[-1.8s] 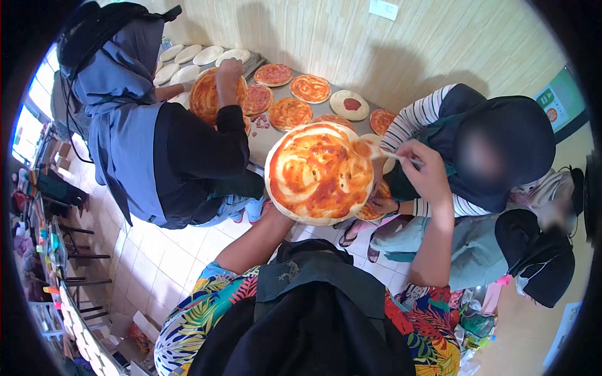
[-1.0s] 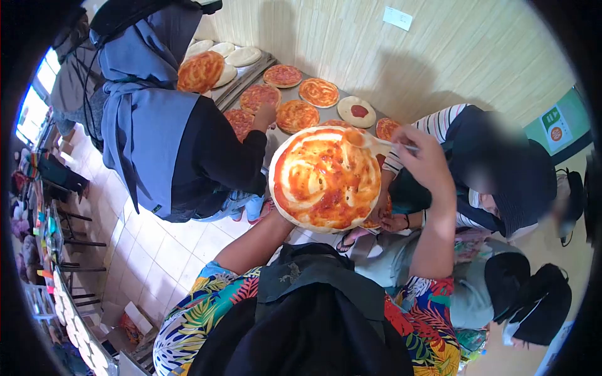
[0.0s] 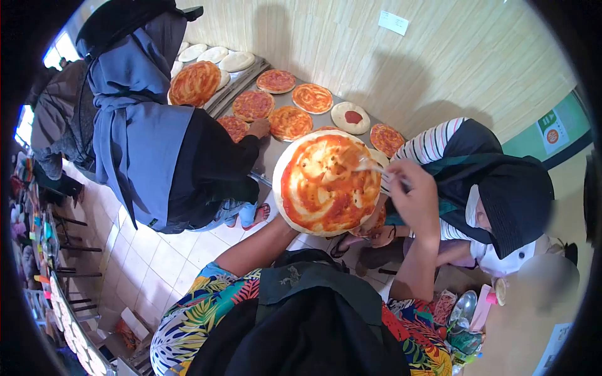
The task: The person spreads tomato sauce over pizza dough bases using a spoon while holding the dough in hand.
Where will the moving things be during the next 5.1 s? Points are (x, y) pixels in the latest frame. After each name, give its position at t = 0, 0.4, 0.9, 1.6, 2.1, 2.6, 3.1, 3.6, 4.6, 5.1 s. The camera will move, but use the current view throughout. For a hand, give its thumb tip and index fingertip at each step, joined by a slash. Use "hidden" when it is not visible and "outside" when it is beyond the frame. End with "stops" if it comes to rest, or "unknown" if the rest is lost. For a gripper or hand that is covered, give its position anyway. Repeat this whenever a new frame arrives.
pizza base covered in tomato sauce: (327, 182) (324, 182) (321, 183) (316, 187) (317, 182) (329, 188) (321, 182) (318, 174) (314, 168) (314, 168)
metal spoon: (373, 166) (341, 159) (355, 149) (326, 203) (325, 190) (336, 162) (364, 155) (358, 169) (343, 204) (380, 188)
left hand: (308, 172)/(332, 167) (309, 172)/(332, 166) (304, 171)/(328, 165) (301, 167)/(326, 160) (308, 168)/(330, 165) (314, 177)/(339, 170) (305, 173)/(333, 166) (313, 163)/(339, 158) (301, 151)/(328, 140) (301, 150)/(326, 139)
right hand: (388, 176)/(387, 170) (358, 166)/(357, 159) (364, 161)/(364, 153) (343, 198)/(339, 190) (345, 189)/(343, 182) (354, 176)/(355, 168) (375, 167)/(376, 162) (365, 187)/(364, 180) (362, 212)/(361, 204) (383, 197)/(382, 190)

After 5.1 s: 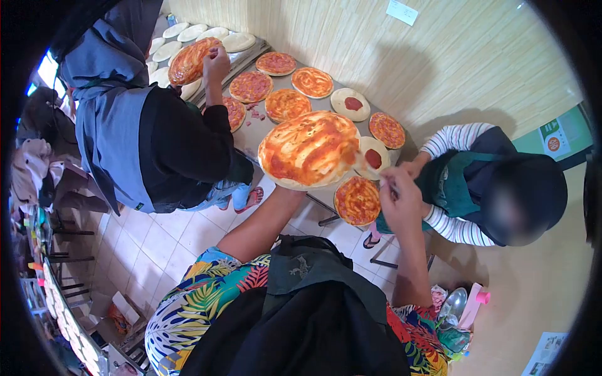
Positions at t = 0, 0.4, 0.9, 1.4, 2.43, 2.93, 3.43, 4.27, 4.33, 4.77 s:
pizza base covered in tomato sauce: (309, 150) (309, 154) (309, 157) (313, 164) (314, 148) (305, 152) (302, 153) (321, 168) (322, 168) (338, 176)
metal spoon: (378, 175) (377, 150) (359, 157) (376, 162) (346, 175) (327, 181) (346, 189) (342, 187) (341, 188) (334, 182)
left hand: (296, 131)/(324, 121) (299, 135)/(326, 126) (288, 135)/(316, 124) (288, 140)/(315, 129) (304, 126)/(328, 118) (290, 134)/(312, 124) (291, 135)/(314, 125) (306, 146)/(331, 142) (309, 146)/(334, 143) (324, 154)/(351, 152)
right hand: (381, 185)/(381, 178) (390, 162)/(389, 155) (385, 155)/(382, 149) (396, 158)/(392, 150) (363, 183)/(364, 175) (347, 191)/(347, 186) (357, 195)/(357, 189) (361, 185)/(359, 177) (358, 185)/(355, 178) (354, 184)/(353, 179)

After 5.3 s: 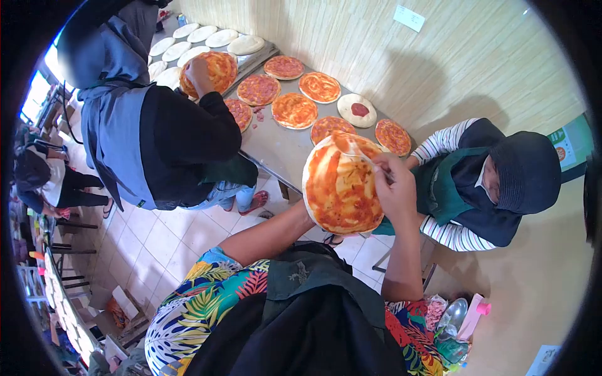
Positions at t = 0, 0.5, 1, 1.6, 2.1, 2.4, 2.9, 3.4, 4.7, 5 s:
pizza base covered in tomato sauce: (345, 183) (344, 184) (332, 176) (317, 175) (307, 168) (311, 170) (308, 165) hidden (328, 176) (332, 181)
metal spoon: (363, 158) (359, 169) (341, 154) (362, 162) (345, 191) (357, 185) (364, 198) (362, 188) (411, 175) (395, 145)
left hand: (331, 163)/(356, 164) (329, 163)/(355, 160) (317, 165)/(342, 160) (306, 165)/(332, 158) (299, 155)/(324, 148) (302, 152)/(327, 145) (297, 147)/(323, 138) unknown
right hand: (374, 171)/(372, 166) (375, 179)/(375, 172) (358, 167)/(360, 159) (373, 175)/(374, 169) (356, 200)/(355, 194) (367, 192)/(368, 187) (369, 204)/(370, 197) (372, 203)/(372, 197) (424, 181)/(423, 173) (418, 157)/(415, 148)

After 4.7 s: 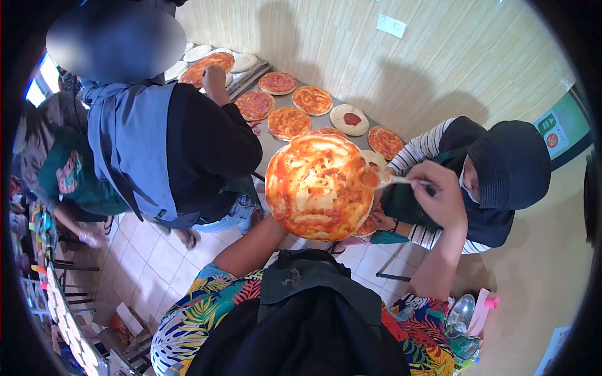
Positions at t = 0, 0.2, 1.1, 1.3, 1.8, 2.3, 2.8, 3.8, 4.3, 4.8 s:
pizza base covered in tomato sauce: (320, 186) (325, 191) (320, 186) (316, 187) (320, 190) (324, 194) (318, 190) (323, 203) (310, 193) (312, 188)
metal spoon: (397, 180) (379, 153) (359, 185) (344, 209) (321, 175) (328, 180) (325, 179) (364, 224) (364, 216) (362, 207)
right hand: (410, 184)/(408, 177) (401, 162)/(399, 154) (374, 192)/(372, 185) (362, 207)/(359, 201) (337, 186)/(335, 181) (343, 185)/(343, 178) (343, 189)/(345, 182) (374, 231)/(374, 225) (372, 224)/(372, 221) (371, 217)/(371, 212)

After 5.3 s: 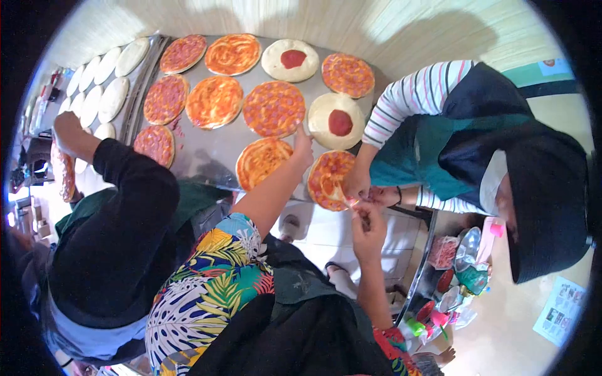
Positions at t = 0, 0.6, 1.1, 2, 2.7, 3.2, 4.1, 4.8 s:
pizza base with red sauce and pale rim: (336, 121) (335, 119) (313, 116) (256, 223) (268, 270) (275, 269) hidden hidden
metal spoon: (342, 197) (349, 195) (342, 173) (308, 234) (296, 274) (318, 259) (325, 249) (361, 217)
left hand: (298, 119)/(304, 132) (314, 103)/(337, 108) (320, 110)/(344, 112) (235, 193)/(267, 180) (239, 234)/(272, 219) (253, 237)/(284, 221) unknown
right hand: (355, 213)/(356, 207) (358, 207)/(359, 202) (355, 187)/(356, 180) (325, 240)/(323, 233) (320, 279)/(318, 272) (339, 266)/(339, 260) (355, 248)/(356, 242) (387, 234)/(390, 227)

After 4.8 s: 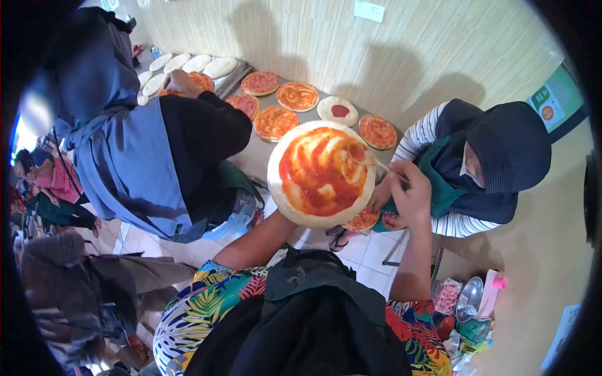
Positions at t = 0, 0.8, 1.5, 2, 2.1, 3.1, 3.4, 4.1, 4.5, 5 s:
metal spoon: (377, 163) (339, 205) (340, 228) (372, 203) (364, 194) (387, 189) (371, 183) (346, 157) (332, 150) (316, 171)
right hand: (393, 177)/(395, 171) (359, 210)/(359, 204) (365, 234)/(366, 228) (384, 215)/(386, 208) (383, 207)/(384, 200) (402, 192)/(401, 185) (389, 179)/(389, 174) (363, 159)/(362, 147) (340, 153)/(335, 147) (339, 173)/(338, 170)

